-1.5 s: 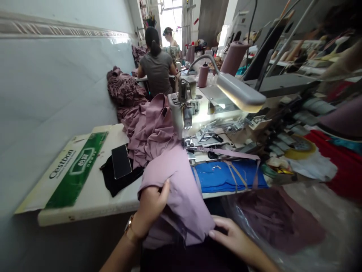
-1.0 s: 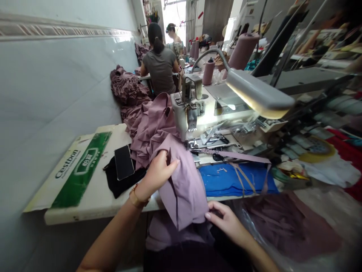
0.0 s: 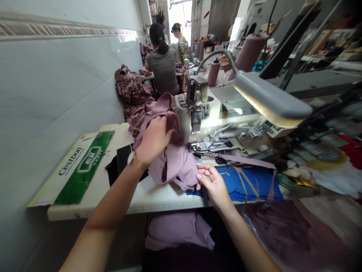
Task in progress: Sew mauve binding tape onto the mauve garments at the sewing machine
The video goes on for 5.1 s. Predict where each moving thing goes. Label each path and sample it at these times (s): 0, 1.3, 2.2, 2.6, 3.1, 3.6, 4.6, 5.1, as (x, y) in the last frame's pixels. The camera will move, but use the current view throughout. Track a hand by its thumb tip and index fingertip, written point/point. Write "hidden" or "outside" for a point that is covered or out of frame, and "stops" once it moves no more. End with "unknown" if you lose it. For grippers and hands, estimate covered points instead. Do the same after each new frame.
mauve garment: (173, 155) (168, 150) (158, 133) stops
mauve garment: (178, 230) (178, 230) (178, 230) (178, 230) (178, 235) (176, 241) (177, 261) (183, 225)
right hand: (197, 174)/(199, 169) (201, 182)/(198, 182) (194, 164)/(191, 160) (218, 190)/(215, 189) (210, 229)/(207, 228) (187, 232)/(192, 208) (190, 233)/(185, 221) (198, 186)/(203, 184)

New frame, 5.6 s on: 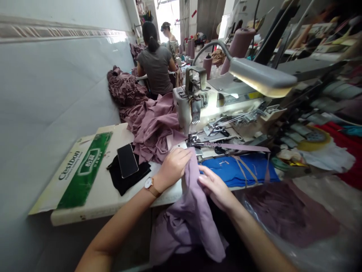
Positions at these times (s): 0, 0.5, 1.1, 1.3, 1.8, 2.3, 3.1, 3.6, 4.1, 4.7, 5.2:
mauve garment: (195, 208) (192, 200) (198, 193) (204, 195) (206, 201) (192, 196) (190, 179) (185, 162) (176, 148) (177, 154) (173, 141)
left hand: (187, 161)/(196, 155) (185, 157)/(194, 150) (187, 175)/(188, 181) (192, 198)/(206, 219) (197, 200)/(218, 210) (188, 205)/(190, 195) (178, 147)/(175, 150) (177, 137)/(174, 126) (171, 116)/(170, 107) (164, 148)/(164, 155) (160, 124)/(160, 130)
right hand: (200, 178)/(195, 170) (208, 195)/(205, 196) (211, 191)/(210, 194) (220, 192)/(209, 191) (228, 216)/(223, 219) (228, 250)/(217, 236) (220, 215)/(221, 218) (211, 190)/(206, 189) (200, 166)/(197, 166) (208, 187)/(204, 188) (202, 165)/(199, 161)

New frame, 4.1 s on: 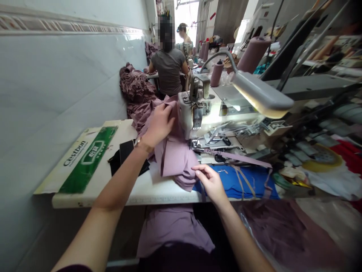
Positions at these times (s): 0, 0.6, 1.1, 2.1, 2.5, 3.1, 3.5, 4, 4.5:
mauve garment: (174, 151) (175, 158) (173, 145) (157, 174) (163, 170) (182, 185) (185, 186) (183, 176) (176, 180)
left hand: (174, 119)/(174, 110) (163, 150)/(162, 156) (161, 126)/(162, 131) (131, 179)/(128, 165) (181, 167)/(191, 162) (182, 159)/(193, 156) (182, 153)/(192, 151) (186, 194)/(193, 216) (172, 175)/(177, 171)
right hand: (197, 172)/(193, 171) (201, 194)/(198, 194) (199, 171)/(196, 167) (178, 176)/(173, 177) (176, 184)/(176, 180) (200, 201)/(194, 195) (200, 193)/(195, 189) (202, 188)/(202, 189) (187, 242)/(184, 242)

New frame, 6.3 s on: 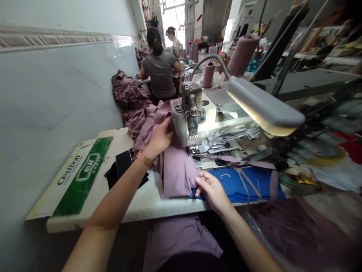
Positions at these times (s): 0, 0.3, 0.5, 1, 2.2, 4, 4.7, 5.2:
mauve garment: (174, 162) (172, 158) (172, 153) (166, 155) (158, 137) stops
mauve garment: (181, 238) (181, 238) (181, 238) (181, 238) (181, 238) (189, 267) outside outside
left hand: (172, 132)/(177, 116) (174, 134)/(178, 128) (170, 171)/(164, 171) (157, 133)/(152, 137) (181, 164)/(187, 158) (180, 218)/(184, 213) (171, 223)/(175, 221) (169, 220)/(174, 215)
right hand: (195, 177)/(195, 180) (191, 173)/(192, 177) (189, 175)/(191, 179) (187, 186)/(182, 185) (195, 171)/(189, 167) unknown

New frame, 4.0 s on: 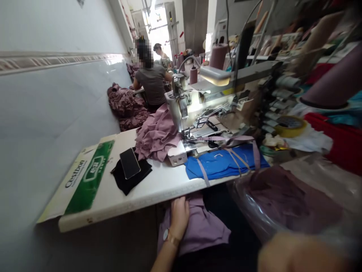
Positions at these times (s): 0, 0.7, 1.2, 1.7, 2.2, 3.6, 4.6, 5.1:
mauve garment: (195, 225) (189, 227) (187, 226) (185, 229) (185, 220) (189, 184) (193, 178) (180, 179)
left hand: (185, 201)/(188, 197) (176, 198)/(180, 197) (175, 196)/(178, 192) (186, 213)/(190, 212) (190, 206)/(188, 202) (181, 152)/(189, 146) (193, 190)/(208, 208) (186, 202)/(189, 193)

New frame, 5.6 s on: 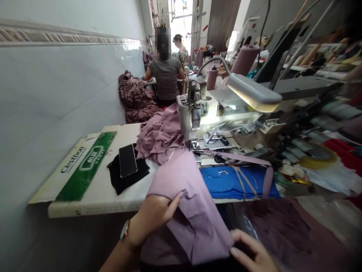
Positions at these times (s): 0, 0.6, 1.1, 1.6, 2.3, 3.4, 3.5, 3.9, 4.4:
mauve garment: (186, 200) (184, 182) (180, 167) (176, 155) (176, 157) (161, 132) (160, 136) (167, 167) (183, 180)
left hand: (174, 199)/(182, 193) (174, 150)/(167, 163) (176, 144)/(173, 123) unknown
right hand: (230, 249)/(229, 249) (212, 217)/(208, 201) (202, 193)/(199, 190) (195, 172)/(192, 170) (202, 188)/(198, 189) (193, 161)/(188, 157) (190, 164)/(186, 164) (166, 180)/(165, 180) (197, 185)/(195, 186)

